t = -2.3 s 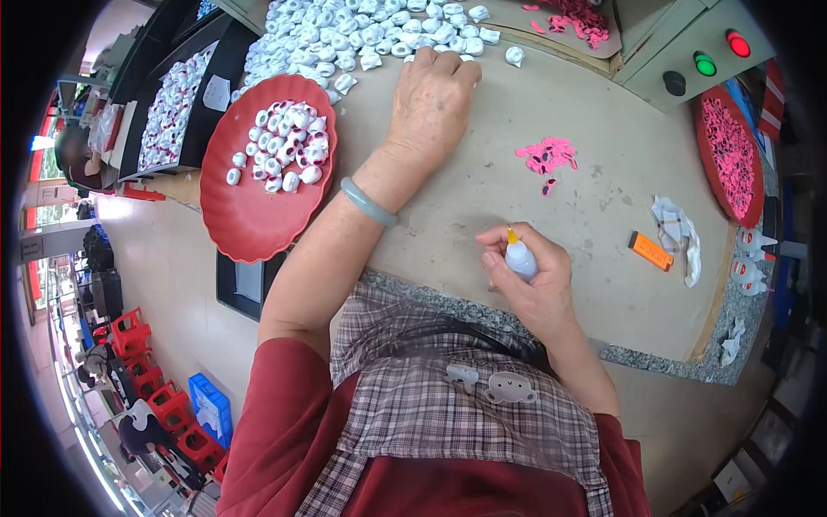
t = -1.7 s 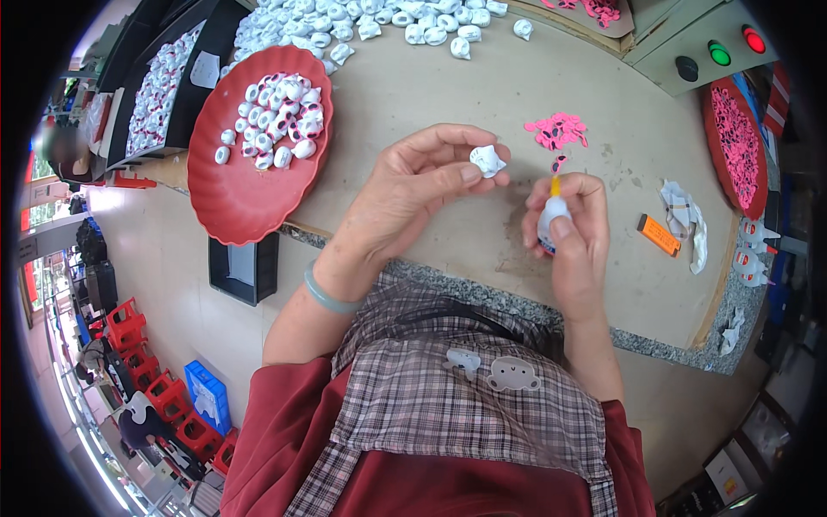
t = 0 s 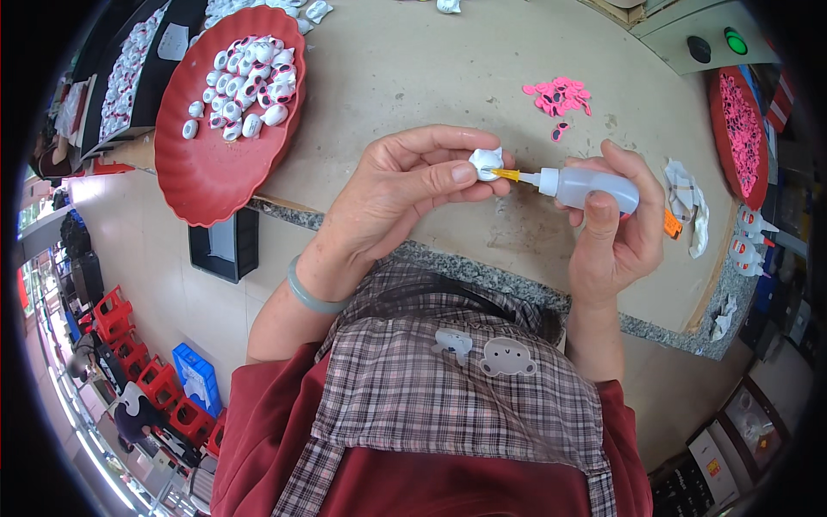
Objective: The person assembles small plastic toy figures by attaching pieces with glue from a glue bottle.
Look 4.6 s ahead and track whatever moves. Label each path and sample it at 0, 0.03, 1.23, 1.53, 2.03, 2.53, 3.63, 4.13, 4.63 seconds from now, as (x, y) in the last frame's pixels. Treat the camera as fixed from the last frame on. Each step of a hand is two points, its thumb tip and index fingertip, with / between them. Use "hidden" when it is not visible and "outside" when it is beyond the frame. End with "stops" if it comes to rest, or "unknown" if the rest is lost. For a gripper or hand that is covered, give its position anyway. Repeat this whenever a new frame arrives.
glue bottle with yellow nozzle: (584, 189) (584, 189) (591, 186) (594, 186) (596, 184) (589, 183) (596, 148) (583, 144) (587, 197)
white toy cat head: (486, 163) (486, 163) (481, 153) (483, 159) (480, 155) (477, 151) (448, 145) (444, 148) (485, 178)
pink toy sunglasses: (560, 131) (560, 131) (560, 131) (560, 131) (560, 131) (560, 131) (560, 131) (546, 124) (513, 193)
right hand: (601, 192)/(611, 144) (602, 192)/(611, 144) (599, 189)/(612, 145) (615, 191)/(620, 142) (614, 187)/(619, 141) (606, 181)/(614, 140) (568, 145)/(585, 145) (558, 138)/(568, 134) (526, 202)/(539, 193)

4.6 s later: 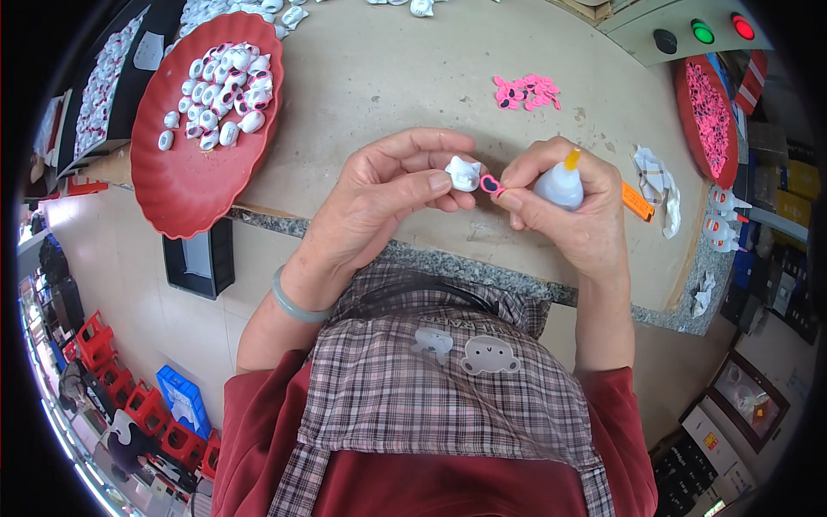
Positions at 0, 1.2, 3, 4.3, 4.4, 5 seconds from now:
glue bottle with yellow nozzle: (561, 185) (526, 197) (509, 240) (573, 220) (576, 221) (686, 217)
white toy cat head: (463, 173) (465, 182) (440, 205) (410, 157) (412, 160) (395, 159)
pink toy sunglasses: (491, 185) (472, 196) (440, 223) (401, 154) stops
left hand: (445, 174)/(469, 151) (462, 193)/(471, 170) (437, 220)/(443, 184) (371, 157)/(417, 134) (369, 160)/(416, 136) (354, 157)/(402, 137)
right hand: (503, 193)/(516, 185) (477, 192)/(510, 174) (448, 214)/(464, 187) (526, 202)/(558, 154) (527, 204)/(560, 157) (673, 199)/(682, 191)

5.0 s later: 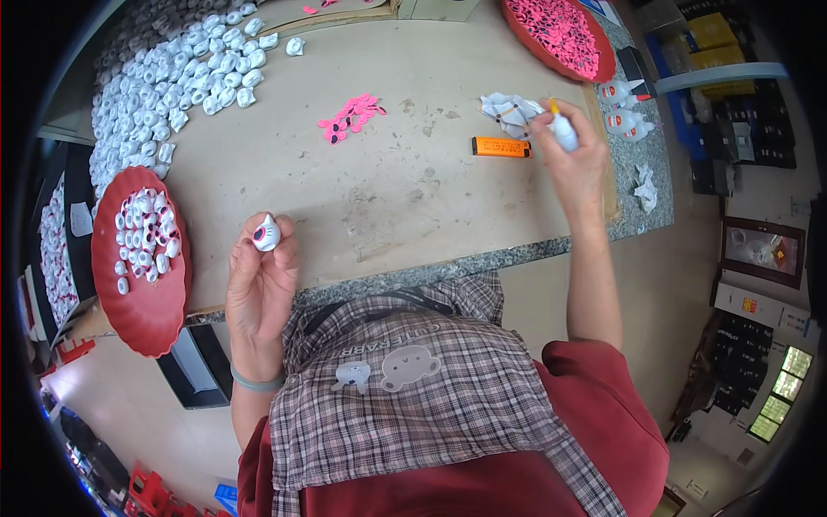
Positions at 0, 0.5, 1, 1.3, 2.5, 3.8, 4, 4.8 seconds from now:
glue bottle with yellow nozzle: (562, 131) (510, 106) (436, 155) (368, 215) (430, 160) (387, 254) (378, 280) (395, 238)
white toy cat head: (266, 234) (287, 233) (321, 220) (322, 219) (326, 215) (146, 291) stops
pink toy sunglasses: (258, 234) (278, 238) (304, 232) (304, 231) (307, 223) hidden hidden hidden
crumpled grey checked cloth: (509, 112) (492, 111) (363, 204) (306, 228) (366, 184) (338, 235) (324, 238) (322, 221)
left hand: (235, 249)/(264, 215) (257, 254)/(278, 207) (295, 244)/(305, 207) (304, 247)/(308, 209) (297, 236)/(308, 203) (325, 225)/(338, 201) (299, 224)/(313, 206) (295, 236)/(302, 198)
right hand: (537, 123)/(546, 109) (504, 112)/(510, 105) (389, 171)/(385, 160) (332, 226)/(318, 210) (383, 172)/(391, 163) (358, 247)/(338, 236) (355, 263)/(348, 262) (361, 249)/(346, 209)

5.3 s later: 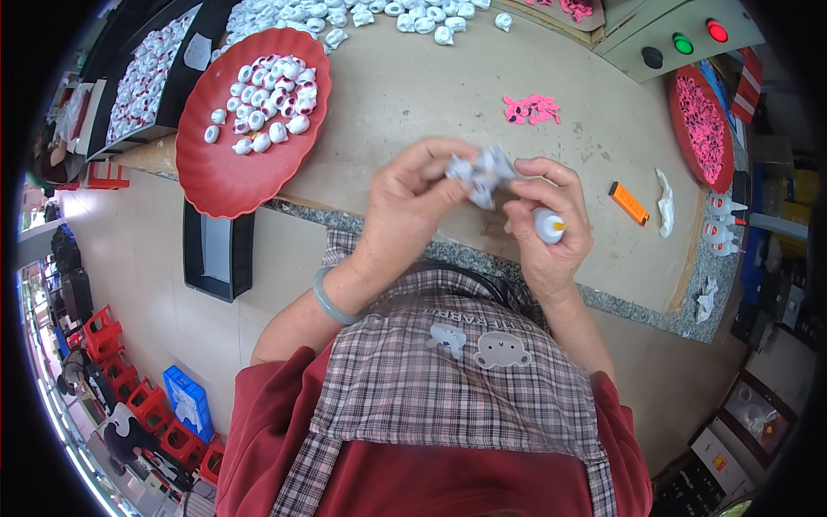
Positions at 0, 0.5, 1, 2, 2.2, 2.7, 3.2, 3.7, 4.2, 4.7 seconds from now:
glue bottle with yellow nozzle: (549, 226) (540, 216) (566, 203) (692, 204) (695, 214) (588, 199) (578, 200) (571, 221) (567, 222) (561, 221)
crumpled grey checked cloth: (481, 176) (492, 188) (514, 179) (657, 186) stops
white toy cat head: (503, 22) (503, 22) (503, 22) hidden hidden (475, 183) (470, 202) stops
left hand: (459, 167)/(468, 134) (488, 183)/(496, 179) (501, 192)/(503, 194) (503, 26)/(511, 17) (510, 31)/(521, 18) (474, 199)/(485, 168) (451, 199)/(476, 178) (460, 206)/(478, 180) stops
right hand: (507, 201)/(519, 184) (495, 196)/(507, 180) (519, 181)/(533, 181) (677, 189)/(689, 186) (685, 194)/(694, 194) (580, 200)/(584, 179) (596, 197)/(589, 152) (578, 228)/(596, 169) (570, 229)/(589, 172) (562, 229)/(587, 173)

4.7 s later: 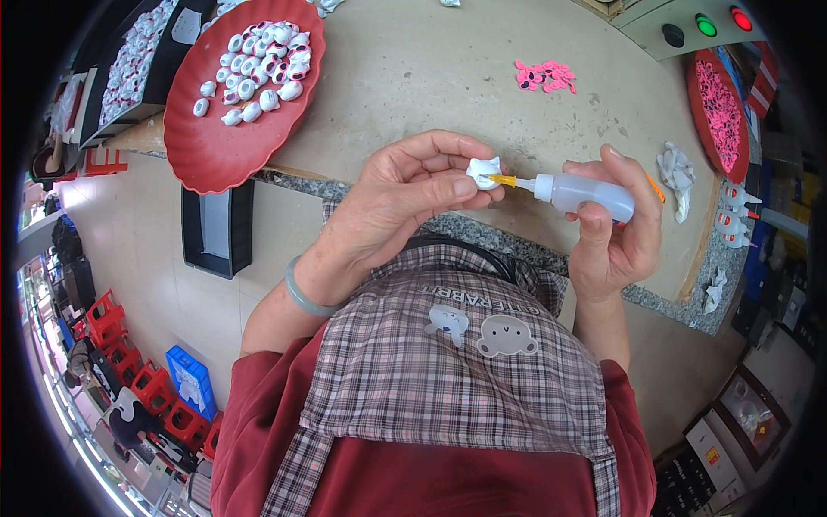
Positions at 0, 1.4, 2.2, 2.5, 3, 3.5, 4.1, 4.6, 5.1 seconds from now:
glue bottle with yellow nozzle: (583, 195) (596, 195) (594, 194) (587, 189) (610, 152) (576, 92) (553, 84) (560, 94) (577, 138)
white toy cat head: (483, 172) (484, 168) (478, 163) (483, 162) (471, 154) (459, 148) (456, 149) (463, 151) (473, 148)
pink toy sunglasses: hidden hidden hidden hidden hidden hidden (526, 86) (531, 88) (524, 139)
left hand: (472, 178)/(489, 153) (461, 171)/(487, 147) (455, 163)/(483, 140) (459, 160)/(490, 138) (446, 158)/(473, 135) (439, 155)/(463, 134) (439, 156)/(464, 134) (446, 157)/(472, 138) (457, 153)/(477, 135)
right hand: (584, 204)/(611, 144) (604, 206)/(623, 149) (599, 201)/(620, 148) (583, 196)/(607, 148) (593, 156)/(616, 127) (556, 94)/(555, 79) (541, 87)/(548, 81) (550, 91)/(554, 82) (536, 139)/(532, 133)

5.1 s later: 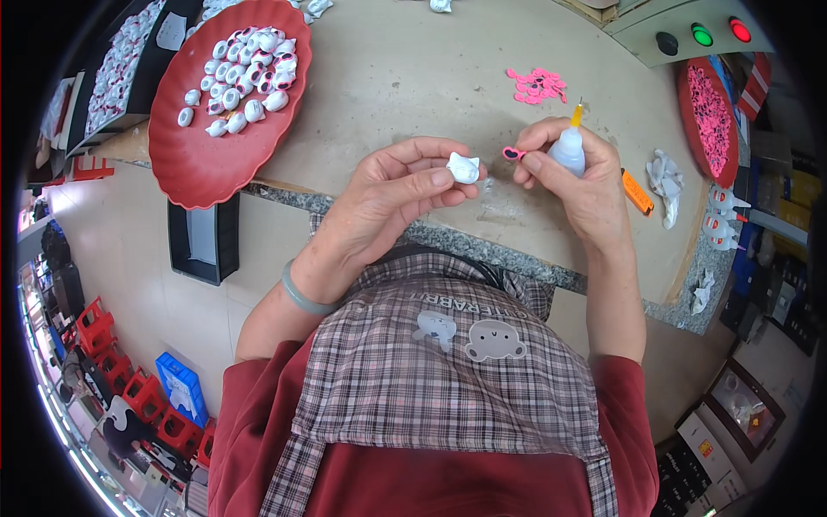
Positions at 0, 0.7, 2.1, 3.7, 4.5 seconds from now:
glue bottle with yellow nozzle: (567, 153) (539, 175) (519, 195) (521, 215) (534, 178)
white toy cat head: (463, 168) (467, 174) (462, 179) (470, 187) (281, 61)
pink toy sunglasses: (513, 154) (475, 183) (467, 189) (471, 199) hidden
left hand: (445, 169)/(466, 149) (462, 187)/(471, 158) (465, 189)/(469, 167) (463, 202)/(474, 175) (282, 81)/(277, 55)
right hand: (526, 154)/(522, 147) (491, 179)/(506, 175) (474, 189)/(495, 183) (479, 197)/(491, 179) (491, 176)/(494, 153)

